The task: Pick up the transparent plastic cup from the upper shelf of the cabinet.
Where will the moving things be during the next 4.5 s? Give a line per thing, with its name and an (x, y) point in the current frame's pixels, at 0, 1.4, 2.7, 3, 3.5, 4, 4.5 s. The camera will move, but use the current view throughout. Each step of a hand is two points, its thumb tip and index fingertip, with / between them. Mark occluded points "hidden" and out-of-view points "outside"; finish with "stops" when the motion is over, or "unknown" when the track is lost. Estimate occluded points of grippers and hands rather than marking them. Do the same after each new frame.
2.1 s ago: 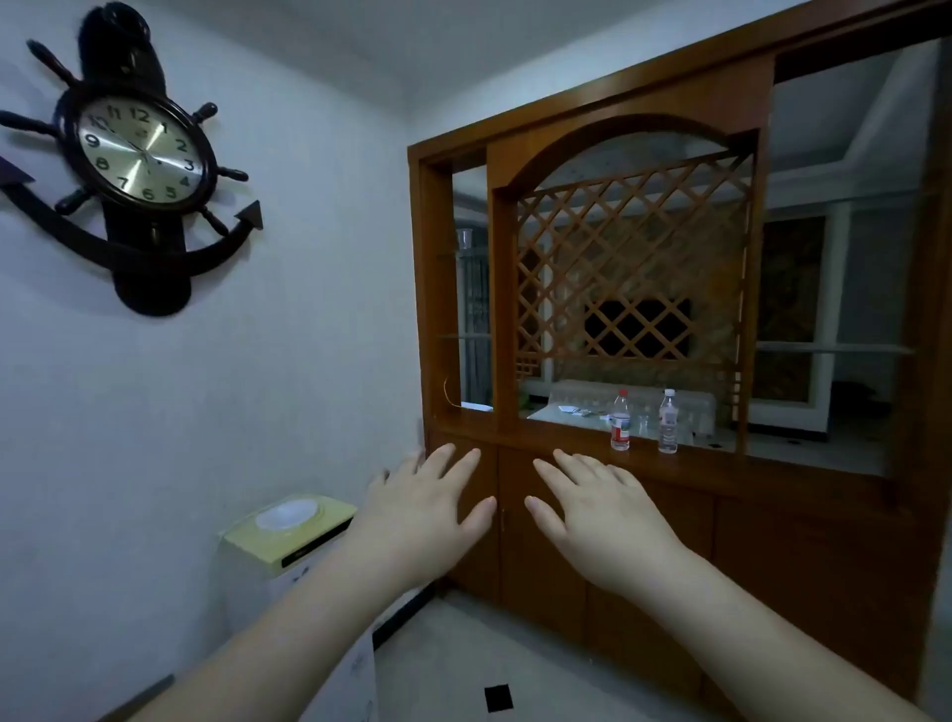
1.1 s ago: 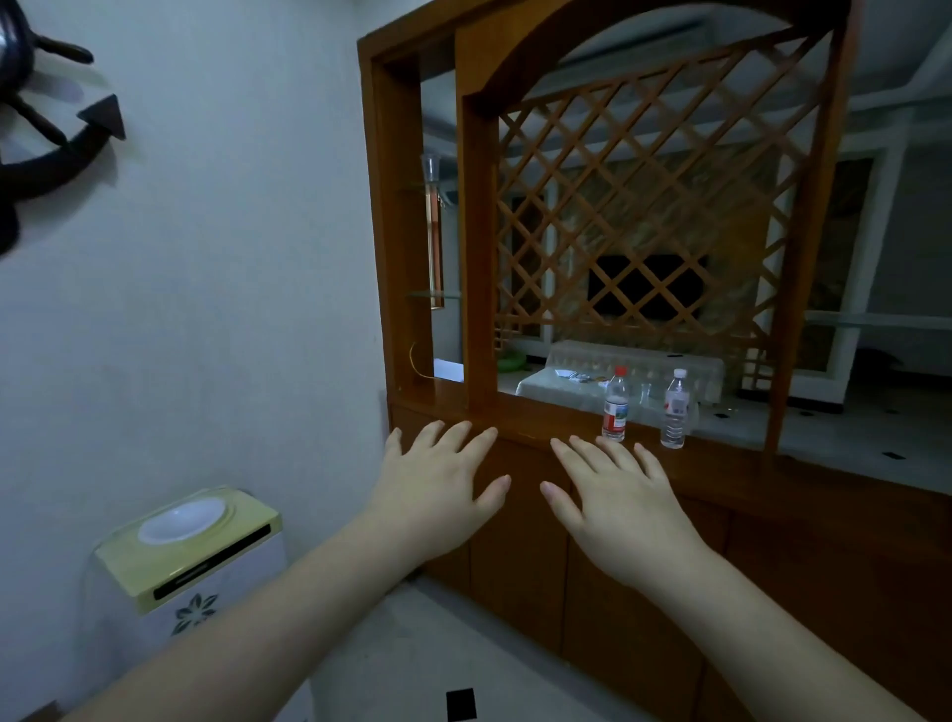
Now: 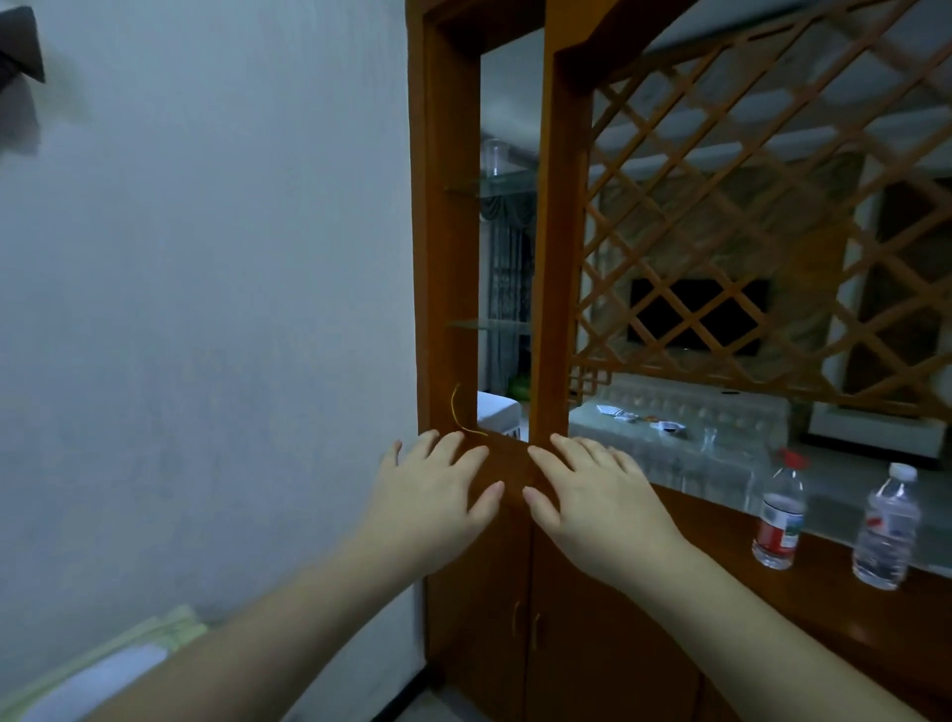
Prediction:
transparent plastic cup: (494, 158) (494, 158) (494, 158) (494, 158) (493, 160) (467, 159) (446, 187)
left hand: (505, 476)/(489, 437) (436, 305)/(434, 292) (471, 205)/(473, 189) (474, 189)/(471, 165) (474, 192)/(466, 160) (460, 187)/(453, 159) (452, 204)/(456, 193)
right hand: (519, 479)/(526, 432) (447, 302)/(453, 282) (481, 201)/(483, 179) (472, 169)/(484, 133) (479, 150)/(514, 134) (453, 150)/(478, 131) (440, 183)/(446, 173)

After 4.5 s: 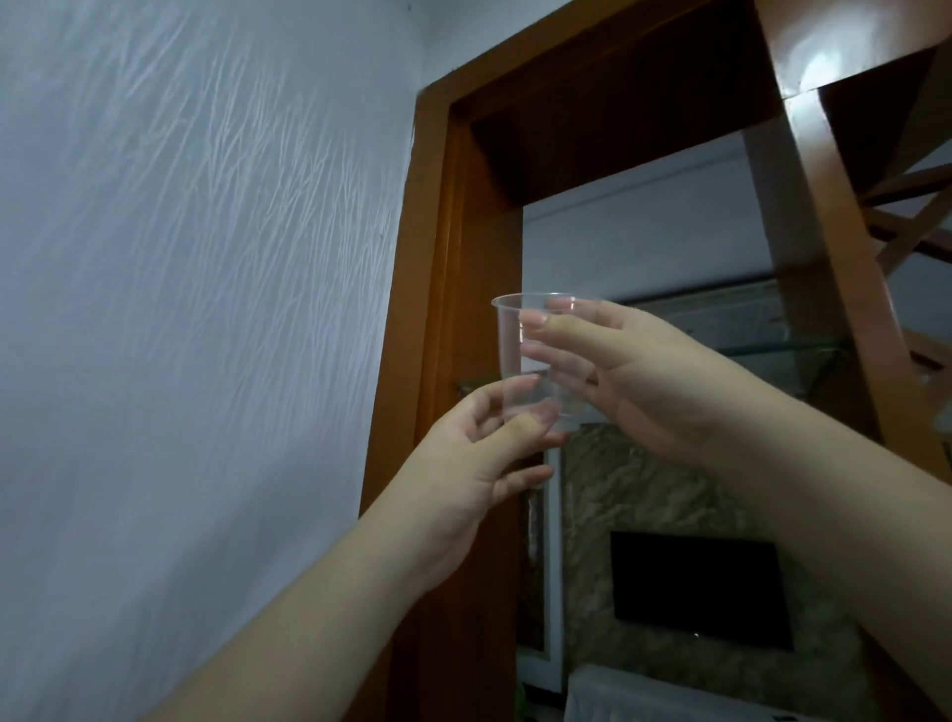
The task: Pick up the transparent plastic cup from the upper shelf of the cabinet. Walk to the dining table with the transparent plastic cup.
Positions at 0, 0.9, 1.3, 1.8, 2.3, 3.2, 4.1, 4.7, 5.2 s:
transparent plastic cup: (538, 354) outside hidden hidden hidden hidden hidden hidden hidden
left hand: (553, 415)/(541, 384) outside unknown
right hand: (530, 332)/(536, 311) outside/(943, 540) unknown

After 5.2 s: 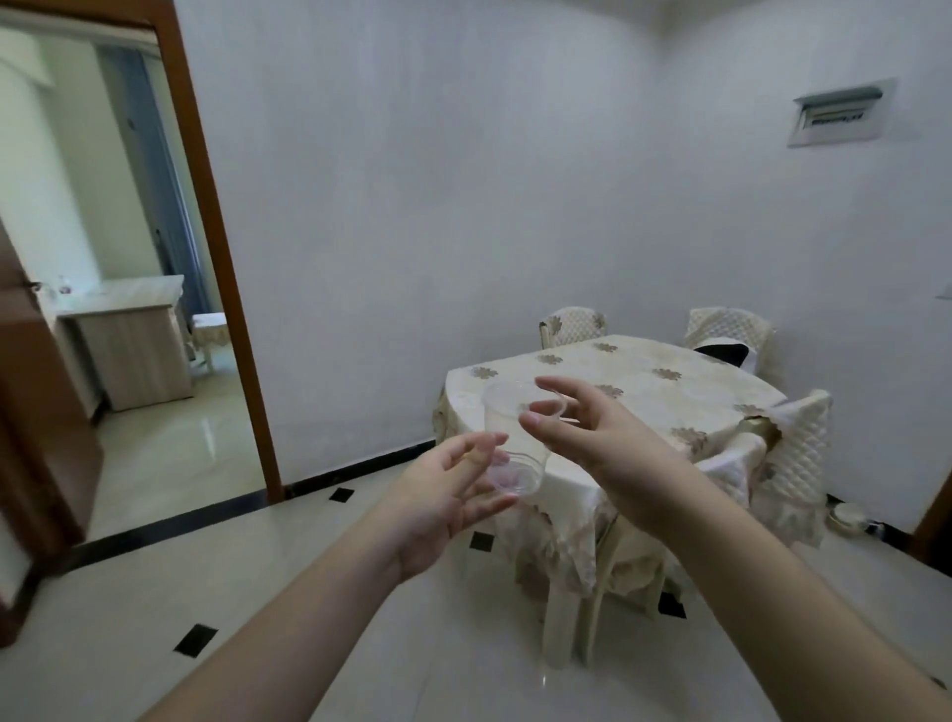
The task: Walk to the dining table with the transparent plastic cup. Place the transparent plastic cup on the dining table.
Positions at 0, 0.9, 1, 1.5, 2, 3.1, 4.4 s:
transparent plastic cup: (521, 436) (349, 329) (360, 324) (399, 302) (388, 300) (461, 306) (501, 358)
left hand: (493, 437)/(508, 438) (349, 346)/(350, 338) (361, 342)/(360, 333) (402, 317)/(400, 314) (392, 313)/(388, 308) (460, 319)/(462, 308) (495, 364)/(505, 361)
right hand: (519, 420)/(530, 377) (337, 313)/(357, 302) (349, 310)/(367, 300) (393, 290)/(404, 285) (381, 291)/(393, 286) (455, 304)/(467, 298) (492, 350)/(510, 351)

